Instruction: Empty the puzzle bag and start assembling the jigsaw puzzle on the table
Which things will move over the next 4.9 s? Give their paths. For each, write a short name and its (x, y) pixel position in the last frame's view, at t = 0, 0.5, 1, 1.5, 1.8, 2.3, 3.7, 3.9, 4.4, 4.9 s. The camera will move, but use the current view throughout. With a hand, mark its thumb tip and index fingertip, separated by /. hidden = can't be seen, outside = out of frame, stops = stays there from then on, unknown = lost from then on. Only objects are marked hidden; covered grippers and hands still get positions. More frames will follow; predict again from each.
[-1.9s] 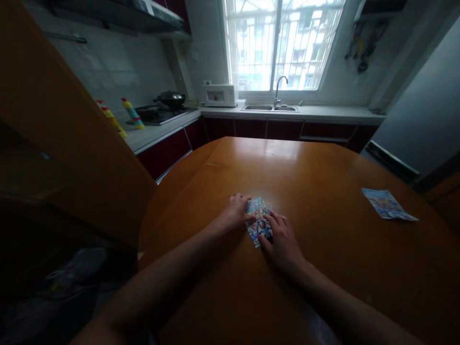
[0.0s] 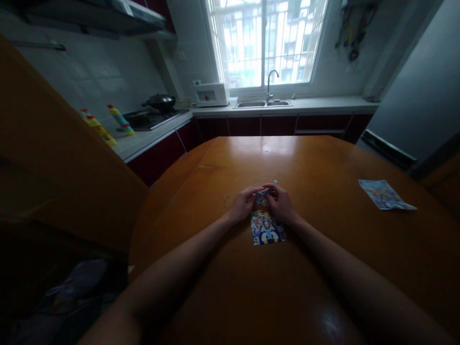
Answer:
left hand: (258, 196)/(265, 189) (262, 197)/(263, 197) (260, 198)/(260, 195) (257, 196)/(260, 194) (257, 194)/(261, 193) (261, 197)/(258, 197) (263, 200)/(267, 194) (260, 197)/(265, 195) (261, 195)/(262, 191) (257, 192)/(256, 190)

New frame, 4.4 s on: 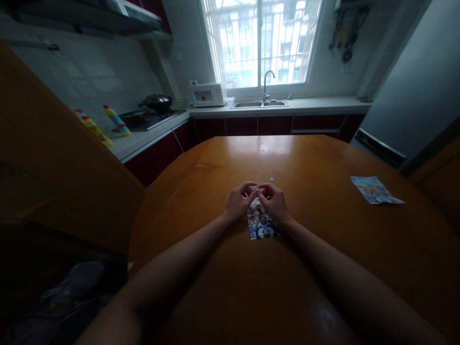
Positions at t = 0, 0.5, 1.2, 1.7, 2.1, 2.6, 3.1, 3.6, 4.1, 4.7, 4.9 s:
left hand: (257, 192)/(258, 188) (253, 189)/(253, 187) (254, 200)/(256, 203) (253, 193)/(255, 192) (244, 208)/(244, 203) (240, 194)/(242, 196) (247, 202)/(251, 202) (250, 213)/(249, 209) (245, 216)/(245, 210) (246, 203)/(247, 204) (246, 201)/(248, 204)
right hand: (258, 193)/(256, 189) (264, 191)/(261, 186) (257, 204)/(254, 198) (265, 191)/(263, 193) (270, 193)/(264, 194) (268, 196)/(266, 196) (270, 196)/(268, 197) (268, 192)/(267, 195) (260, 207)/(260, 205) (264, 195)/(262, 198) (264, 195)/(259, 196)

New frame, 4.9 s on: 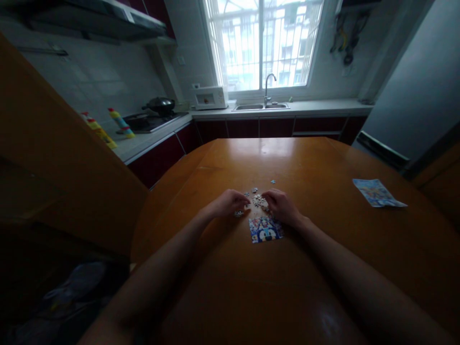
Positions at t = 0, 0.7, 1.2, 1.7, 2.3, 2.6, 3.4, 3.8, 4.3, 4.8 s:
small cartoon jigsaw puzzle: (262, 221) (265, 224) (263, 220) (265, 219) (262, 220) (261, 219) (264, 218) (258, 222) (257, 214) (257, 214)
left hand: (247, 203)/(249, 206) (258, 212)/(262, 208) (247, 194)/(250, 195) (261, 242)/(260, 219) (253, 192)/(255, 186) (253, 190)/(254, 191) (257, 247)/(258, 221) (254, 229)/(250, 220) (254, 210)/(259, 205) (254, 204)/(256, 206)
right hand: (265, 197)/(261, 198) (266, 202)/(263, 200) (272, 195)/(268, 194) (275, 193)/(270, 193) (276, 194)/(271, 193) (277, 192)/(271, 192) (279, 192)/(273, 192) (257, 217)/(253, 212) (259, 207)/(256, 210) (262, 203)/(257, 204)

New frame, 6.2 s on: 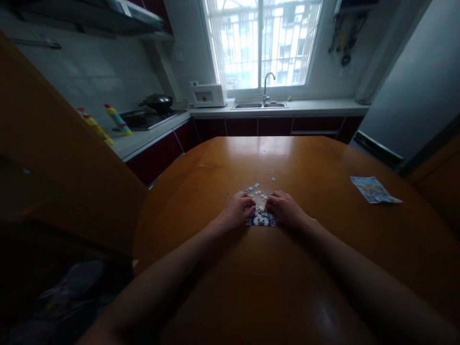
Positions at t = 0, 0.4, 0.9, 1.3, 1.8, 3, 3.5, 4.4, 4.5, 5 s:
left hand: (255, 208)/(256, 209) (252, 205)/(253, 206) (252, 227)/(253, 214) (252, 229)/(255, 215) (257, 228)/(254, 216) (257, 225)/(260, 214) (256, 207)/(259, 208) (267, 208)/(267, 209) (266, 208)/(267, 206) (255, 199)/(254, 202)
right hand: (268, 206)/(267, 208) (283, 189)/(278, 189) (267, 229)/(264, 217) (265, 224)/(263, 214) (262, 225)/(263, 217) (268, 225)/(265, 216) (268, 205)/(265, 206) (264, 205)/(261, 201) (269, 202)/(264, 199) (277, 198)/(275, 201)

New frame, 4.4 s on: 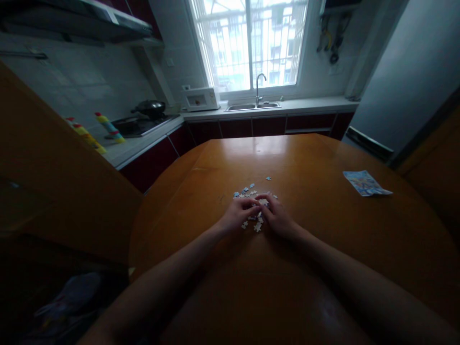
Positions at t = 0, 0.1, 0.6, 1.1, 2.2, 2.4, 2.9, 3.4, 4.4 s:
small cartoon jigsaw puzzle: (256, 211) (257, 211) (258, 209) (259, 209) (257, 204) (258, 206) (257, 207) (258, 204) (257, 201)
left hand: (262, 207)/(262, 208) (261, 208)/(262, 205) (250, 199)/(249, 202) (250, 208)/(254, 206) (260, 218)/(261, 215) (260, 211)/(258, 213) (258, 208)/(257, 212) (257, 229)/(256, 225) (250, 202)/(248, 191)
right hand: (259, 205)/(255, 201) (263, 201)/(258, 198) (271, 196)/(270, 200) (273, 201)/(265, 199) (263, 215)/(261, 215) (263, 211)/(260, 213) (262, 207)/(262, 210) (283, 195)/(276, 195) (265, 205)/(265, 194)

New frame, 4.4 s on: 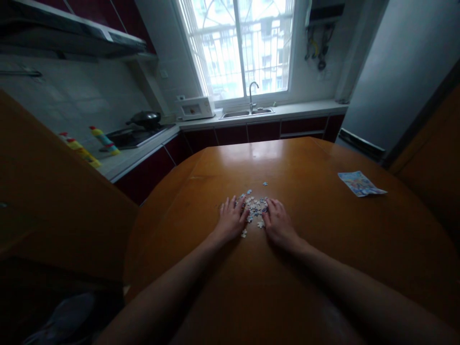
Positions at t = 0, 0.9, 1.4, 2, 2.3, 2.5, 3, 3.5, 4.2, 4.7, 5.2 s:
small cartoon jigsaw puzzle: (254, 208) (246, 202) (258, 212) (243, 209) (218, 209) (198, 209) stops
light blue puzzle bag: (361, 184) (361, 184) (361, 184) (361, 181) (353, 178) (344, 180) (269, 202) (253, 209) (188, 188) (169, 200) (169, 200)
left hand: (247, 209)/(245, 198) (247, 205)/(245, 193) (257, 201)/(255, 193) (275, 210)/(278, 201) (242, 204)/(244, 196) (220, 201)/(223, 194) (253, 205)/(248, 194) (251, 208)/(248, 199) (182, 187)/(178, 179) (198, 189)/(195, 179) (263, 209)/(260, 196)
right hand: (263, 211)/(263, 200) (250, 201)/(244, 197) (279, 186)/(273, 190) (343, 181)/(343, 174) (347, 183)/(349, 180) (340, 184)/(342, 182) (272, 204)/(271, 204) (259, 211)/(255, 210) (261, 210)/(257, 212) (263, 207)/(257, 202) (273, 204)/(275, 191)

